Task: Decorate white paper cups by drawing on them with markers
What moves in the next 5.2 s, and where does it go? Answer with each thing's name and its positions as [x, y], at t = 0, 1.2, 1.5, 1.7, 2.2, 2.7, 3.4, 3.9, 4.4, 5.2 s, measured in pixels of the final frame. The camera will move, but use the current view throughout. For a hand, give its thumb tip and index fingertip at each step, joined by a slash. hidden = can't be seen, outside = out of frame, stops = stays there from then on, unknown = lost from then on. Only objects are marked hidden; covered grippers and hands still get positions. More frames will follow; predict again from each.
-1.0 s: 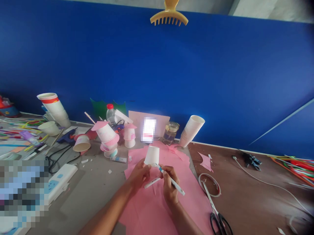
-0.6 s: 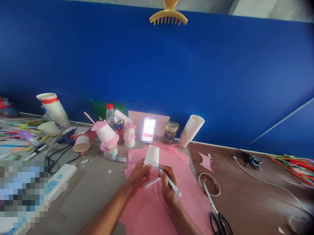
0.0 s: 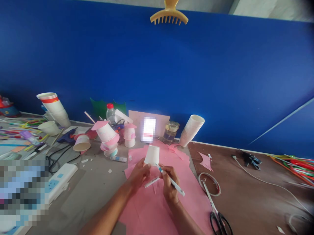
white marker with teal band: [172, 181] [173, 179] [172, 178] [171, 179] [173, 178] [173, 180] [169, 179] [164, 175] [164, 175] [162, 177]
right hand: [164, 171]/[161, 171] [166, 169]/[163, 170] [165, 169]/[163, 169] [164, 170]/[162, 169] [166, 169]/[163, 169] [166, 170]/[162, 171] [164, 169]/[165, 162] [161, 169]/[161, 161] [160, 170]/[160, 161] [157, 171]/[159, 161]

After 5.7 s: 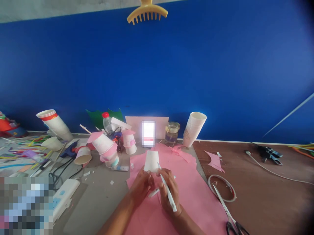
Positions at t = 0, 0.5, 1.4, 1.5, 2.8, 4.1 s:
white marker with teal band: [167, 189] [169, 195] [171, 194] [170, 193] [173, 190] [176, 189]
right hand: [162, 183]/[158, 172] [161, 181]/[157, 180] [162, 181]/[158, 181] [161, 181]/[158, 180] [164, 179]/[161, 180] [166, 179]/[162, 180]

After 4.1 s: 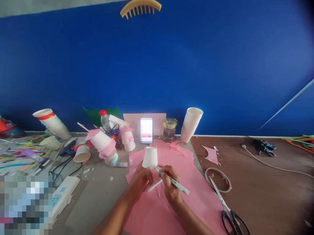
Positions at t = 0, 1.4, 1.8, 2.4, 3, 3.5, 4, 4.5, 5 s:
left hand: [150, 167]/[152, 167] [148, 166]/[150, 169] [148, 165]/[151, 169] [147, 165]/[151, 169] [147, 162]/[153, 164] [146, 161]/[150, 165] [145, 161]/[150, 169] [146, 162]/[149, 173] [146, 162]/[151, 169]
right hand: [163, 173]/[160, 174] [164, 172]/[161, 173] [165, 171]/[162, 172] [163, 172]/[161, 174] [168, 165]/[164, 166] [160, 172]/[157, 171] [160, 172]/[158, 173] [160, 173]/[158, 173] [162, 171]/[160, 172]

